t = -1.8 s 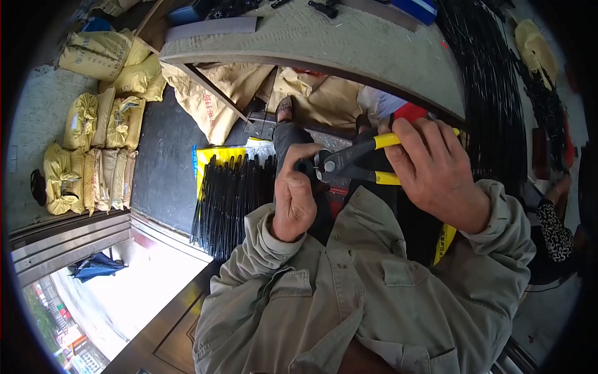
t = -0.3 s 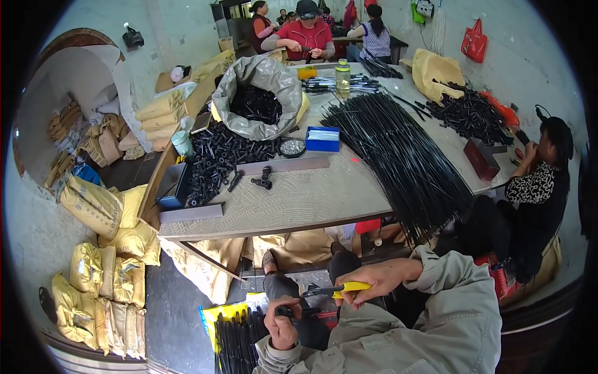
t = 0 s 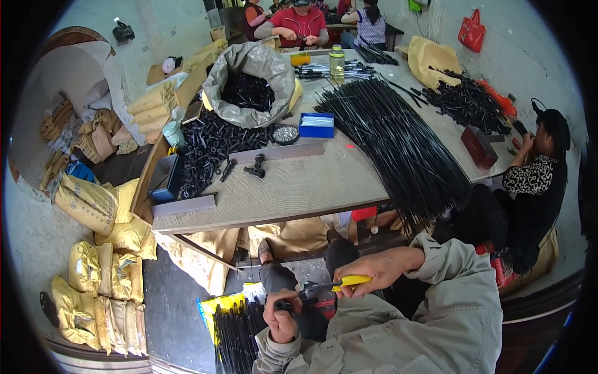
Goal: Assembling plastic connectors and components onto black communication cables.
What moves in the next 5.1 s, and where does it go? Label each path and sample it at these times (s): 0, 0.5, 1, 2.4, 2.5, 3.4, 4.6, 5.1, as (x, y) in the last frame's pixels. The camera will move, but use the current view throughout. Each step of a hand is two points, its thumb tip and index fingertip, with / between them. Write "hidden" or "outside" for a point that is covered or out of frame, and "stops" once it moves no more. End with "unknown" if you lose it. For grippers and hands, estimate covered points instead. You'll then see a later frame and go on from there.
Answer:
yellow-handled end-cutting pliers: (335, 286) (334, 288) (334, 281) (311, 174) stops
black rib bundle with fitted connector: (286, 306) (285, 304) (291, 295) (175, 345) (187, 308) hidden hidden hidden
bundle of thin black ribs: hidden hidden hidden hidden hidden hidden (385, 89) (403, 37)
left hand: (279, 316)/(292, 294) (278, 315)/(290, 293) (284, 305)/(297, 282) (149, 349)/(150, 337) (192, 315)/(184, 305) (285, 285)/(277, 273) (396, 178)/(392, 154) (394, 187)/(390, 164)
right hand: (356, 297)/(353, 295) (356, 298)/(352, 295) (357, 287)/(346, 277) (322, 177)/(313, 165) (336, 177)/(327, 165) (374, 160)/(382, 148) (384, 102)/(392, 103) (391, 9)/(397, 17)

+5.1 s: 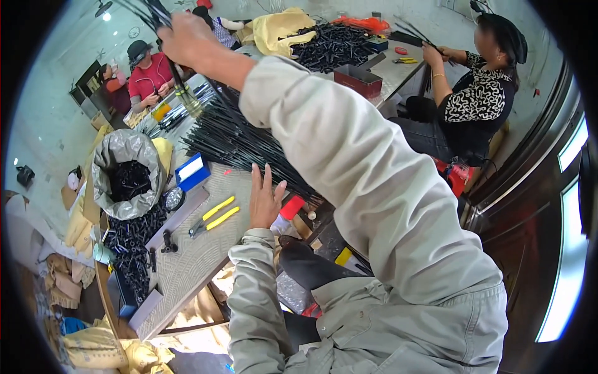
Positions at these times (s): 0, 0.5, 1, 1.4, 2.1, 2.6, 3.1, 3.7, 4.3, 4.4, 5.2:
bundle of thin black ribs: (192, 51) (179, 142) (128, 205) (160, 235) (167, 241) (167, 247) (146, 263) (166, 257) (169, 293) (182, 281) (208, 272)
left hand: (283, 183)/(267, 165) (268, 268)/(262, 254) (123, 195)/(136, 189) (141, 220)/(152, 204) (150, 231)/(158, 213) (157, 230)/(157, 215) (145, 254)/(137, 235) (150, 247)/(144, 227) (174, 289)/(171, 277) (196, 291)/(196, 282) (213, 287)/(187, 250)
right hand: (163, 38)/(177, 38) (186, 155)/(190, 152) (184, 237)/(175, 223) (185, 252)/(181, 254) (189, 245)/(188, 244) (187, 244)/(193, 245) (198, 104)/(206, 104) (188, 274)/(190, 281) (190, 306)/(194, 316) (189, 302)/(192, 311) (231, 290)/(230, 295)

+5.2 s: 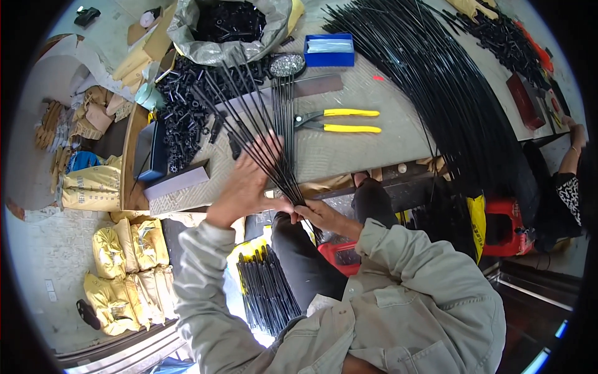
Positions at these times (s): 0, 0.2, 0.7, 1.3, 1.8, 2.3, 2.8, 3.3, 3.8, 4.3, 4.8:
bundle of thin black ribs: (288, 178) (289, 175) (291, 162) (291, 154) (289, 166) (292, 168) (291, 165) (290, 162) (290, 165) (292, 171) (292, 176)
left hand: (291, 205)/(283, 142) (302, 196)/(298, 145) (306, 188)/(301, 147) (304, 189)/(298, 142) stops
right hand: (298, 209)/(292, 211) (312, 189)/(312, 183) (418, 145)/(414, 132) (300, 61)/(303, 46) (285, 33)/(286, 39) (331, 40)/(332, 38) (303, 79)/(299, 78) (290, 82)/(290, 78) (295, 76)/(292, 73) (308, 75)/(299, 76) (302, 77)/(295, 79)

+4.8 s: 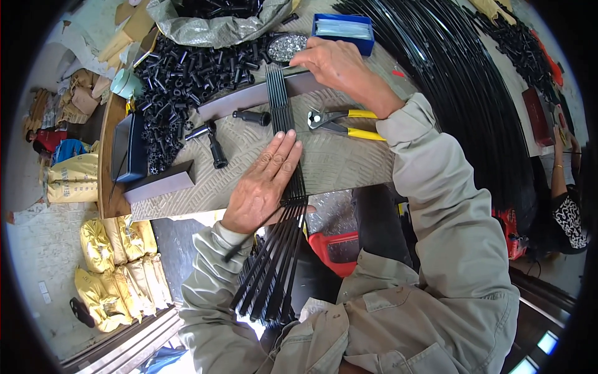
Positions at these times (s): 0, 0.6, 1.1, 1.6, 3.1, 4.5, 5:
thin silver wire: (285, 69) (284, 68) (282, 65) (291, 67) (276, 77) stops
right hand: (308, 63)/(299, 65) (304, 63)/(298, 62) (297, 63)/(294, 60) (315, 61)/(313, 63) (306, 65)/(299, 66) (298, 64)/(294, 61) (311, 65)/(307, 66)

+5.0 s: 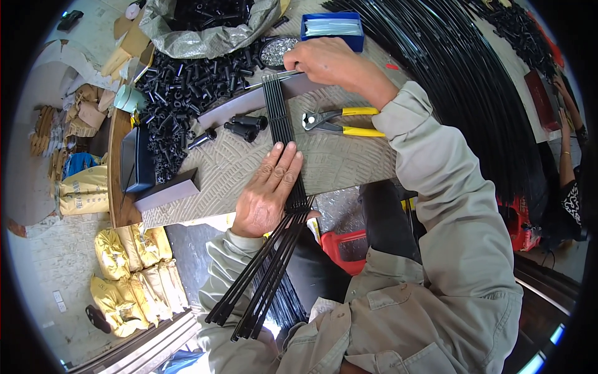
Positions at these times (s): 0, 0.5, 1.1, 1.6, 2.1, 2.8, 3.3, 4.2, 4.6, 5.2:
bundle of thin black ribs: hidden (295, 196) (288, 151) (278, 234) (286, 262) (279, 242) (294, 235) (317, 195) (325, 198) (462, 367)
thin silver wire: hidden hidden hidden (325, 227) (293, 223) (275, 257) (217, 268) (253, 280) hidden hidden
right hand: (303, 67)/(300, 68) (287, 66)/(282, 65) (334, 9)/(333, 10) (387, 204)/(368, 202) (327, 222)/(314, 223) (330, 245)/(312, 261) (278, 258)/(256, 252) (351, 301)/(319, 261) (304, 291)/(301, 264) unknown

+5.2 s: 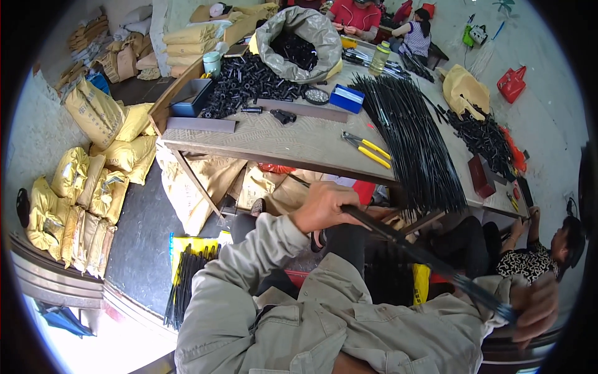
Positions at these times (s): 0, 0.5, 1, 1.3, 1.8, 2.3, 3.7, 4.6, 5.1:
bundle of thin black ribs: (416, 252) (277, 186) (304, 210) (306, 227) (306, 227) (289, 231) (309, 253) (320, 255) (326, 253)
thin silver wire: hidden hidden hidden hidden (305, 214) (279, 197) (301, 197) (321, 209) (327, 212)
black plastic tubular connector: (251, 110) (251, 110) (251, 110) (251, 110) (251, 110) (247, 107) (326, 177) (320, 186) (321, 186)
left hand: (352, 216)/(348, 200) (277, 193)/(274, 179) (309, 243)/(306, 238) (315, 241)/(312, 234) (297, 219)/(313, 222) (290, 202)/(296, 204) (300, 197)/(310, 200) (316, 215)/(311, 204) (324, 215)/(317, 201)
right hand: (504, 335)/(503, 330) (299, 268)/(292, 259) (296, 254)/(296, 255) (296, 257)/(294, 256) (318, 199)/(306, 188) (253, 106)/(254, 104) (318, 181)/(313, 177) (311, 186)/(314, 186) (308, 184)/(317, 185)

